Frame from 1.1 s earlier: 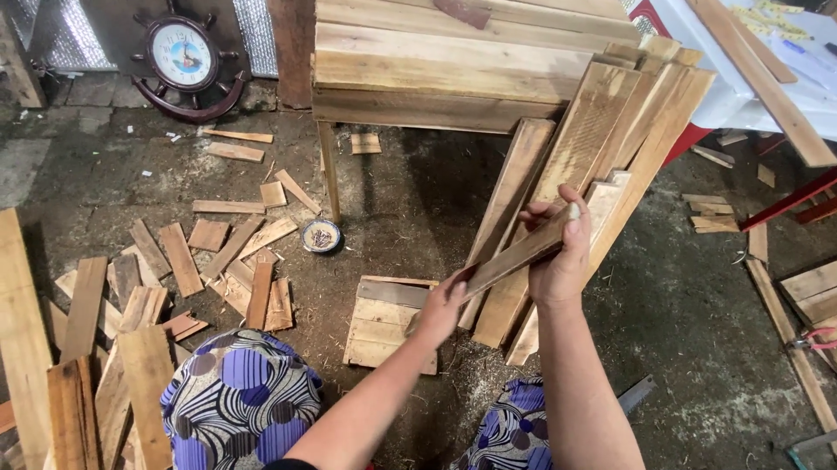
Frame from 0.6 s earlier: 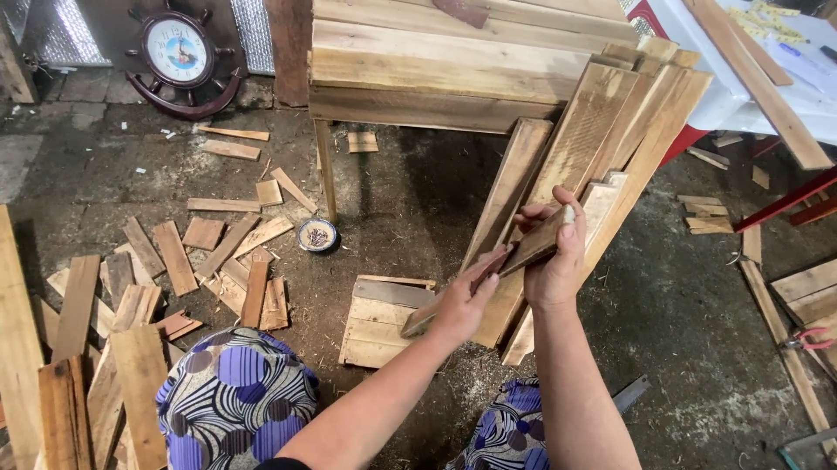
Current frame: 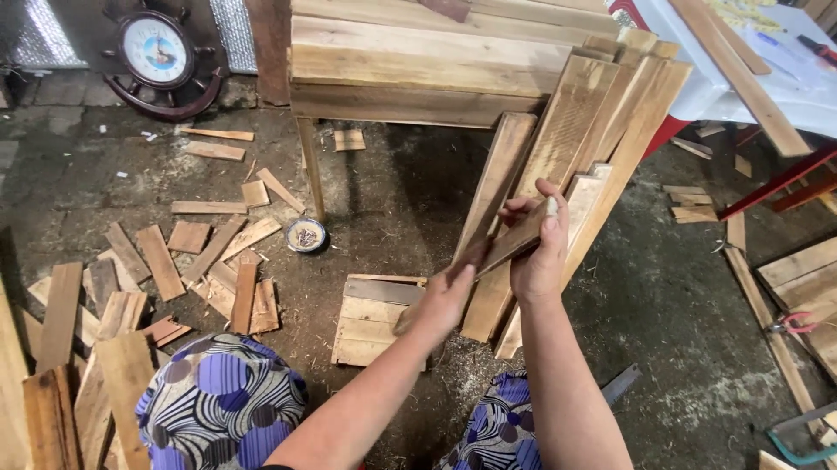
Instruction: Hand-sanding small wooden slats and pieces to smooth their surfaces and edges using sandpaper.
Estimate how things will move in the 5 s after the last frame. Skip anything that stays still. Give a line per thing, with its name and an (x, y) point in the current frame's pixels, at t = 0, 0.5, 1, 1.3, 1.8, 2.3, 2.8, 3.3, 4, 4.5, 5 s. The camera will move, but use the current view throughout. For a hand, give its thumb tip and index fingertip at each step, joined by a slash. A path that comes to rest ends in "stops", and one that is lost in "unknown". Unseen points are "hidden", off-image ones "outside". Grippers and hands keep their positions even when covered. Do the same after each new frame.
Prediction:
narrow wooden slat: (502, 251) (489, 257) (485, 262) (489, 256) (483, 262) (481, 266) (488, 258) (495, 252) (491, 261) (490, 267) (473, 280)
reddish-brown sandpaper piece: (468, 257) (419, 289) (413, 301) (458, 265) (416, 291) (409, 303) (449, 271) (464, 259) (463, 256) (457, 256) (416, 286)
left hand: (469, 279)/(478, 281) (430, 297)/(426, 307) (419, 305)/(419, 312) (461, 279)/(466, 272) (431, 296)/(430, 304) (417, 305)/(413, 316) (450, 288)/(454, 277) (471, 261)/(477, 245) (464, 263)/(476, 244) (458, 277)/(464, 272) (417, 292)/(415, 293)
right hand: (553, 216)/(545, 183) (550, 218)/(544, 184) (556, 217)/(549, 185) (543, 219)/(537, 185) (542, 222)/(538, 187) (554, 220)/(546, 187) (547, 220)/(541, 186) (536, 223)/(530, 185) (550, 239)/(519, 178) (567, 240)/(542, 185) (562, 219)/(533, 200)

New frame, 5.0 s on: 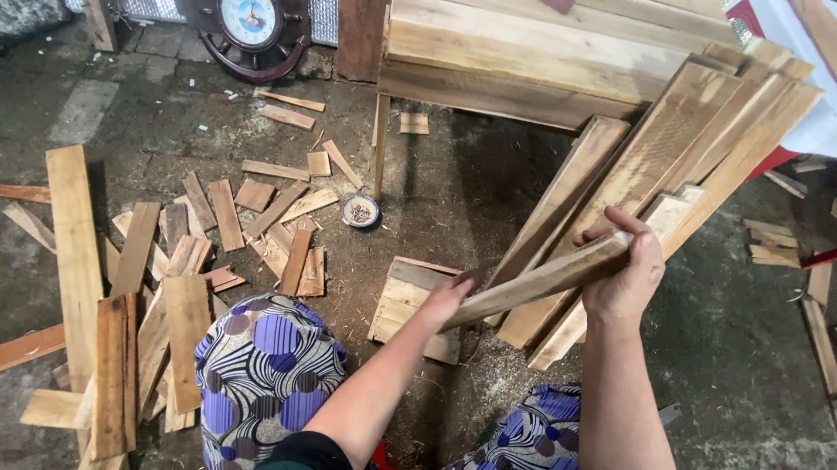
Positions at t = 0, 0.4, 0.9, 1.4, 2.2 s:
narrow wooden slat: (536, 283) (546, 291) (554, 297) (533, 289) (602, 260)
reddish-brown sandpaper piece: (468, 278) (510, 286) (541, 277) (436, 296) (437, 267)
left hand: (469, 285)/(466, 285) (501, 304)/(507, 302) (534, 295)/(544, 297) (442, 298)/(432, 294) (569, 283)/(613, 277)
right hand: (651, 235)/(619, 210) (645, 245)/(613, 206) (634, 255)/(606, 204) (663, 247)/(599, 224) (665, 201)/(657, 217)

